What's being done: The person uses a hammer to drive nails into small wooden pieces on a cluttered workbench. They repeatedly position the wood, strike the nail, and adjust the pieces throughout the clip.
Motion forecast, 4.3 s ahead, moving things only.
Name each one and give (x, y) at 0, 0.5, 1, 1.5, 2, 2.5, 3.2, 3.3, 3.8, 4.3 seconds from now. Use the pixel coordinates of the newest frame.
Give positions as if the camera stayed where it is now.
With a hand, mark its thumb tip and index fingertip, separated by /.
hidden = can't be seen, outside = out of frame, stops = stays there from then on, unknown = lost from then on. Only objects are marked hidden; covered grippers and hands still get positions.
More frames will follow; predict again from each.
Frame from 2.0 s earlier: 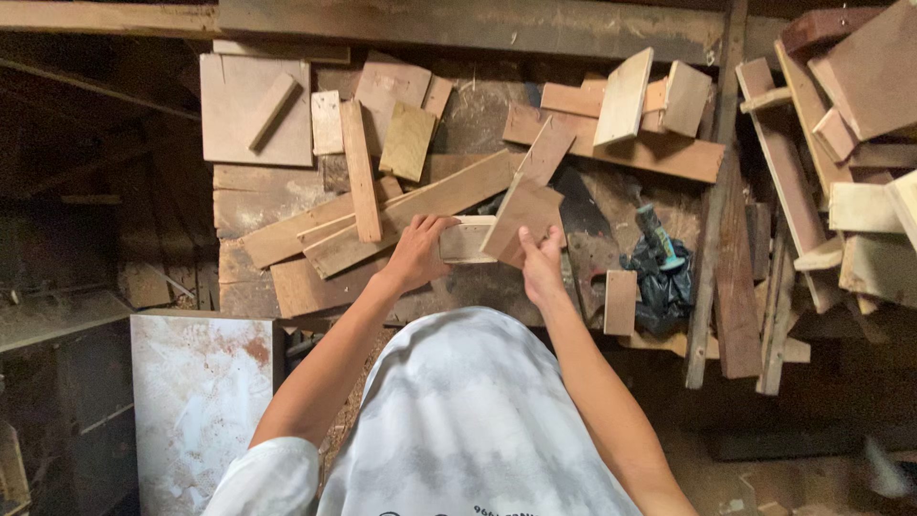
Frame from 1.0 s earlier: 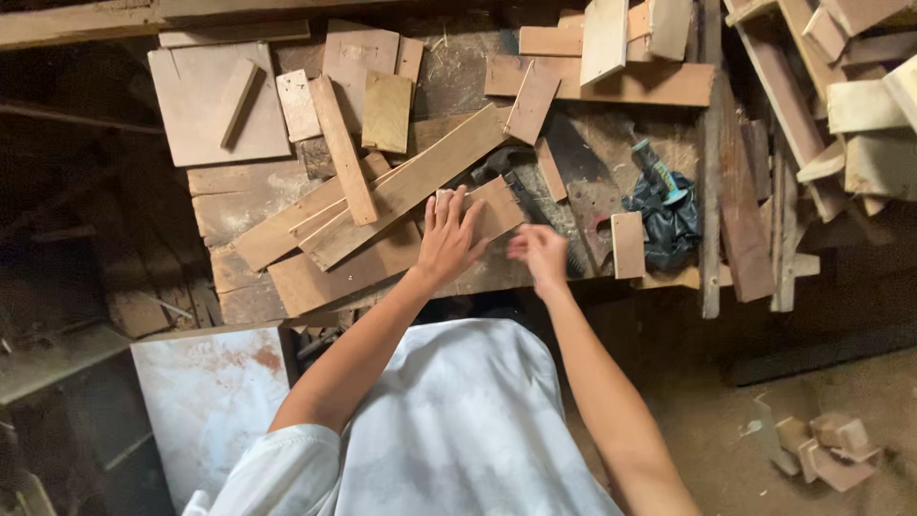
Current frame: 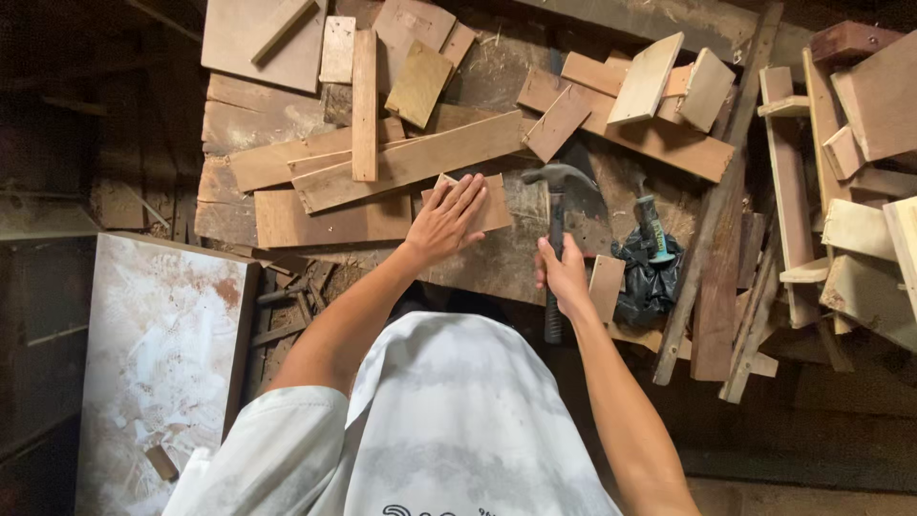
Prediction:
claw hammer with black handle: (556, 236) (541, 230) (545, 231) (547, 223) (550, 218) (566, 211) (523, 200) (522, 203) (534, 226) (535, 235)
right hand: (539, 237)/(542, 242) (566, 228)/(550, 246) (549, 237)/(536, 256) (546, 229)/(534, 250) (538, 227)/(531, 248) (561, 224)/(546, 235) (543, 221)/(534, 238) (536, 221)/(531, 242) (546, 233)/(533, 252) (536, 241)/(530, 263)

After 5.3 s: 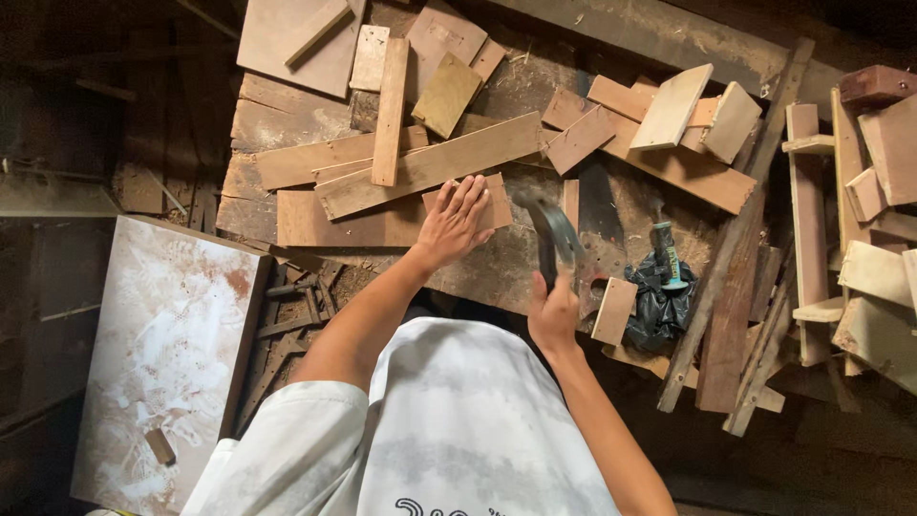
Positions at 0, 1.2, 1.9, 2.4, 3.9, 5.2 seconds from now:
claw hammer with black handle: (549, 265) (536, 260) (547, 263) (507, 279) (512, 291) (503, 275)
left hand: (493, 230)/(485, 188) (490, 231)/(486, 191) (491, 233)/(493, 193) (478, 231)/(490, 198) (480, 228)/(481, 205) (476, 240)/(485, 201)
right hand: (536, 274)/(544, 272) (522, 269)/(532, 270) (533, 273)/(543, 276) (499, 274)/(503, 280) (510, 295)/(525, 294) (489, 272)/(483, 284)

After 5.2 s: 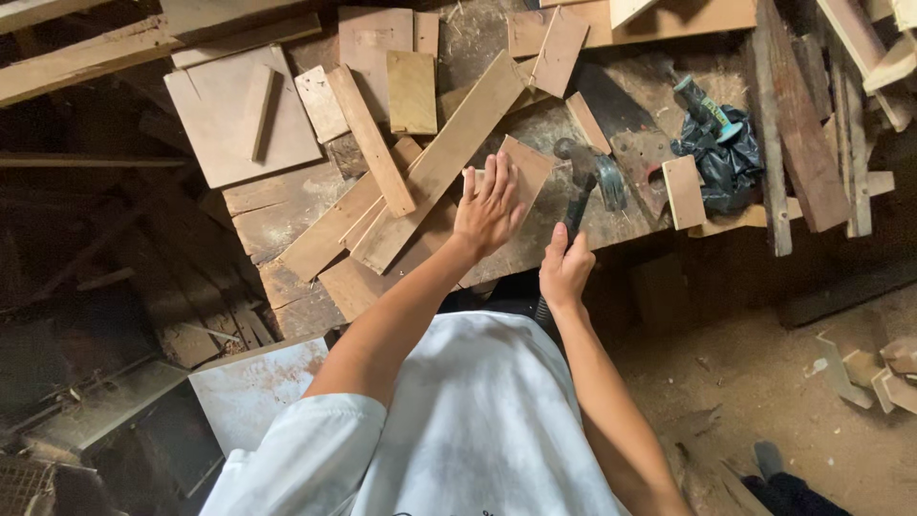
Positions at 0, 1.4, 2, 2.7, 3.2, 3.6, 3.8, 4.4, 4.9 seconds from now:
claw hammer with black handle: (572, 222) (571, 227) (557, 228) (546, 231) (553, 230) (569, 224) (575, 213) (589, 220) (576, 226)
left hand: (524, 206)/(511, 165) (518, 214)/(516, 186) (518, 217)/(514, 186) (518, 218)/(516, 183) (518, 220)/(516, 186) (519, 221)/(516, 187) (519, 222)/(517, 187) (519, 226)/(517, 188) (523, 233)/(517, 189)
right hand: (558, 227)/(556, 242) (555, 237)/(553, 244) (545, 232)/(550, 239) (533, 230)/(541, 240) (541, 228)/(550, 236) (554, 222)/(559, 233) (563, 224)/(568, 233) (569, 225)/(579, 221) (561, 232)/(568, 236)

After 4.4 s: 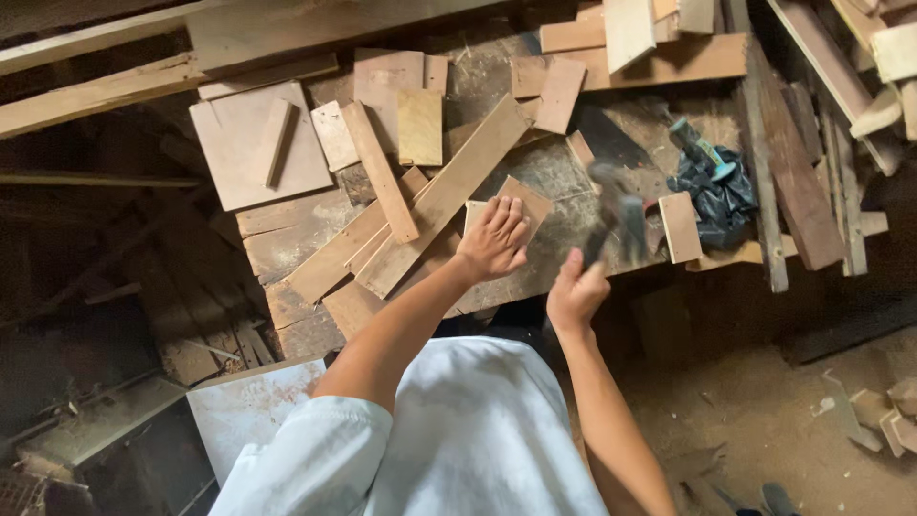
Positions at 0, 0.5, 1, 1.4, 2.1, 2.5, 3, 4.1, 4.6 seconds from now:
claw hammer with black handle: (592, 247) (579, 252) (570, 245) (565, 251) (566, 252) (566, 244) (586, 251) (559, 250) (578, 253)
left hand: (523, 251)/(521, 215) (527, 259)/(521, 216) (521, 267)/(516, 222) (499, 250)/(521, 207) (516, 241)/(520, 205) (514, 237)/(522, 211) (513, 234)/(519, 208) (512, 230)/(518, 208) (517, 237)/(510, 209)
right hand: (573, 251)/(582, 247) (564, 258)/(571, 261) (557, 249)/(568, 257) (555, 255)/(564, 265) (555, 260)/(568, 271) (556, 251)/(569, 259) (571, 260)/(576, 268) (548, 251)/(559, 261) (565, 256)/(566, 273)

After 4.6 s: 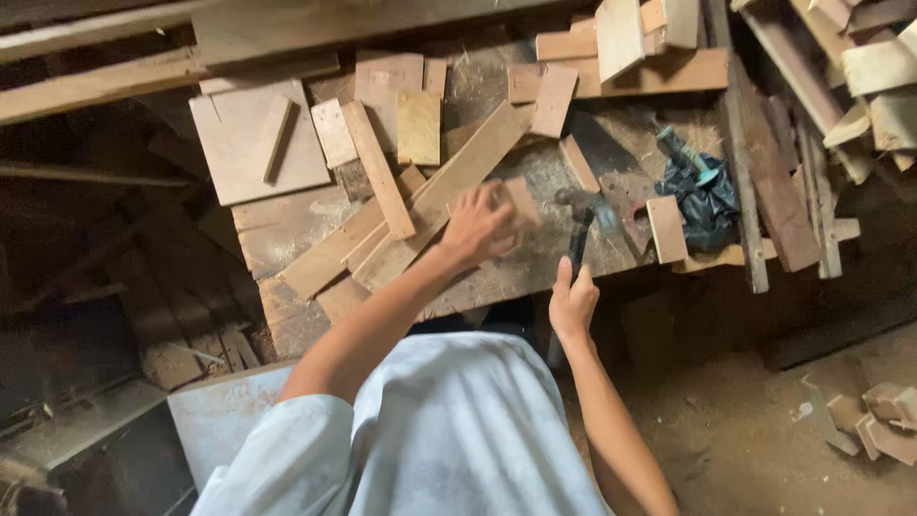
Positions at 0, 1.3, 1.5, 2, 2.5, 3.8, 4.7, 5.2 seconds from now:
small reddish-brown wooden board: (499, 209) (505, 203) (502, 203) (502, 204) (502, 201) (505, 203) (518, 207) (530, 221)
claw hammer with black handle: (576, 254) (574, 259) (571, 247) (585, 233) (584, 238) (555, 236) (633, 208) (668, 205)
left hand: (516, 237)/(508, 210) (514, 238)/(522, 204) (513, 236)/(523, 202) (519, 233)/(522, 202) (517, 235)/(522, 201) (513, 232)/(519, 199) (523, 192)/(525, 168) (545, 210)/(543, 176)
right hand: (563, 257)/(563, 274) (555, 255)/(554, 269) (563, 247)/(568, 259) (571, 238)/(575, 251) (571, 237)/(571, 249) (545, 237)/(559, 240) (622, 216)/(649, 203) (731, 169)/(722, 193)

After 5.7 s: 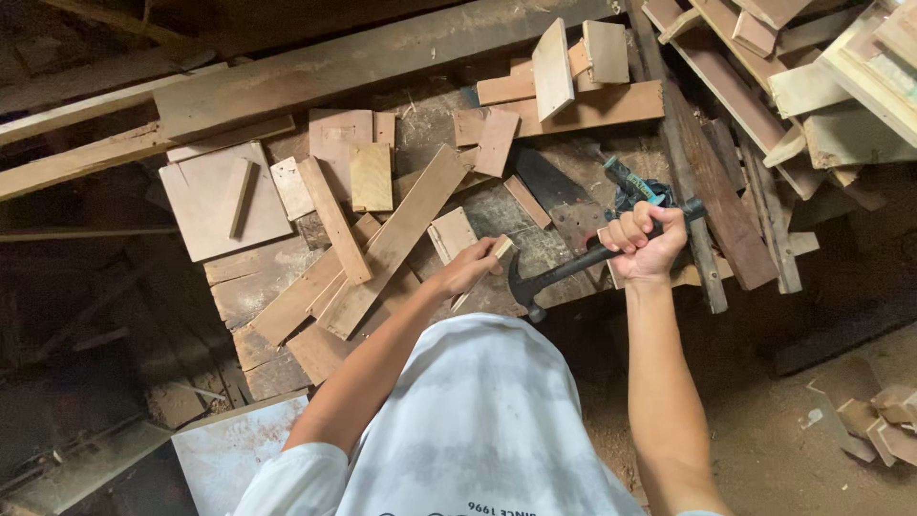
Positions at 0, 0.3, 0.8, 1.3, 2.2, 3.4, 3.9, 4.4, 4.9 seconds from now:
small reddish-brown wooden board: (483, 269) (480, 277) (468, 255) (452, 249) (445, 257) (457, 258) (457, 260) (451, 257) (460, 257)
claw hammer with black handle: (590, 258) (595, 256) (543, 233) (491, 216) (469, 274) (462, 264) (466, 281) (462, 256) (466, 272)
left hand: (497, 269)/(502, 248) (507, 261)/(506, 264) (468, 235)/(460, 216) (448, 232)/(444, 203) (431, 207)/(437, 223) (445, 218)/(439, 195) (443, 217)/(448, 211) (438, 215)/(446, 217) (445, 220)/(443, 222)
right hand: (658, 206)/(650, 231) (679, 214)/(665, 239) (594, 180)/(592, 208) (513, 183)/(515, 210) (474, 270)/(479, 285) (511, 276)/(505, 292) (494, 306)/(499, 318) (484, 243)/(485, 254) (452, 281)/(462, 300)

